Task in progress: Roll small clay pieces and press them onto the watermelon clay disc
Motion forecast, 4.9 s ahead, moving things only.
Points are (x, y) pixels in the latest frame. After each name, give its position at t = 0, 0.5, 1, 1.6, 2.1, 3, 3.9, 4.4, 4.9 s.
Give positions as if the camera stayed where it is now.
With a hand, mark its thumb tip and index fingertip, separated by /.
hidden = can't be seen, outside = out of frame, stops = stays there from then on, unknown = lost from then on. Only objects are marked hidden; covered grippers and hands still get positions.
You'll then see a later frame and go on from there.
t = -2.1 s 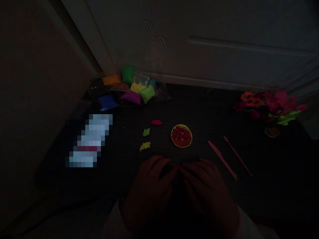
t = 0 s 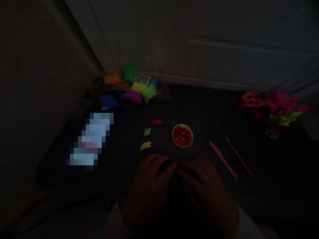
small red clay piece: (177, 167) hidden hidden hidden (186, 195) outside outside outside outside
left hand: (163, 176)/(175, 165) (163, 175)/(175, 167) (168, 178)/(174, 170) (167, 179)/(172, 176) (180, 203)/(190, 198) outside outside outside (192, 226)/(195, 238)
right hand: (186, 181)/(174, 170) (188, 184)/(176, 173) (189, 181)/(181, 174) (179, 180)/(174, 175) (193, 201)/(189, 197) outside unknown

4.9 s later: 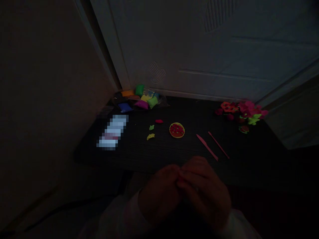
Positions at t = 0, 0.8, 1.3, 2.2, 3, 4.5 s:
small red clay piece: (179, 175) (186, 181) (184, 179) (179, 161) (181, 137) (183, 146)
left hand: (179, 169)/(181, 177) (187, 180)/(185, 178) (186, 178)/(184, 179) (179, 160)/(179, 160) (166, 147)/(169, 152) (162, 122)/(163, 119)
right hand: (182, 181)/(180, 176) (183, 185)/(186, 181) (184, 184)/(185, 178) (183, 166)/(180, 161) (183, 140)/(182, 138) (191, 156)/(188, 152)

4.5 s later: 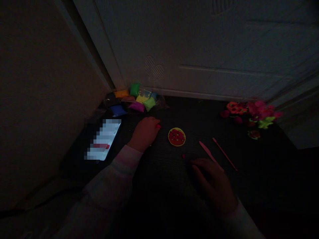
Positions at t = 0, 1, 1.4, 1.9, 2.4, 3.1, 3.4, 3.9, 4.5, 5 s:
red clay lump: (158, 126) (180, 181) (183, 187) (167, 163) (160, 125) (161, 126) (161, 125) (160, 124) stops
small red clay piece: hidden hidden hidden (192, 177) (186, 173) (191, 169) (190, 176) (191, 176) (192, 176) (182, 172)
left hand: (160, 127)/(161, 123) (182, 186)/(179, 182) (187, 196)/(182, 189) (169, 165)/(166, 160) (162, 125)/(163, 124) (161, 125)/(162, 122) (161, 124)/(161, 122) (161, 124)/(161, 123) (170, 140)/(172, 133) (179, 175)/(182, 172)
right hand: (193, 169)/(190, 164) (184, 191)/(178, 185) (186, 186)/(184, 185) (195, 180)/(193, 173) (189, 175)/(186, 171) (196, 173)/(189, 163) (191, 176)/(191, 178) (191, 175)/(193, 174) (191, 177)/(192, 173) (181, 172)/(180, 180)

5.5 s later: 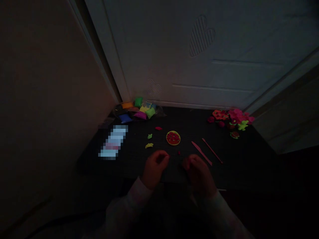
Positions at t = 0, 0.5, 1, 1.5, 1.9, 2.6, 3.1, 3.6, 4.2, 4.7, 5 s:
small red clay piece: (185, 163) (177, 158) (178, 160) (182, 160) (176, 157) (176, 163) (178, 160) (178, 156) (171, 162) hidden hidden
left hand: (170, 157)/(170, 158) (174, 157)/(177, 156) (177, 162)/(180, 163) (170, 155)/(172, 155) (173, 158)/(174, 157) (160, 123)/(159, 120) (160, 127)/(159, 124) (162, 128)/(163, 124) (167, 154)/(170, 154) stops
right hand: (190, 158)/(188, 165) (179, 161)/(177, 164) (179, 162)/(177, 168) (181, 159)/(180, 167) (178, 161)/(176, 158) (182, 158)/(177, 159) (185, 157)/(179, 157) (181, 159)/(176, 157) (173, 163)/(171, 166) (168, 179)/(166, 163) (169, 178)/(166, 162)

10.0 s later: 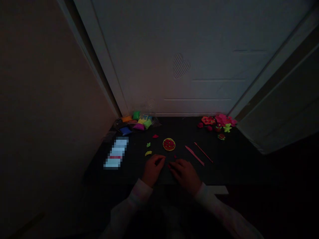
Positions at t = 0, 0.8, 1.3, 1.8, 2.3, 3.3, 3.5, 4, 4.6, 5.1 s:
small red clay piece: (168, 165) (169, 166) (169, 165) (170, 164) (172, 167) (173, 166) (173, 164) (175, 161) (176, 162) (178, 166)
left hand: (165, 159)/(167, 159) (166, 160)/(168, 160) (168, 163)/(171, 163) (167, 162)/(170, 163) (170, 167)/(173, 168) (171, 167)/(173, 167) (171, 164)/(174, 165) (164, 159)/(167, 159) stops
right hand: (172, 169)/(168, 163) (174, 176)/(168, 167) (173, 177)/(168, 167) (176, 173)/(171, 166) (176, 173)/(171, 169) (174, 168)/(172, 169) (174, 166)/(173, 166) (176, 164)/(173, 163) (179, 162)/(176, 157) (178, 166)/(182, 167)

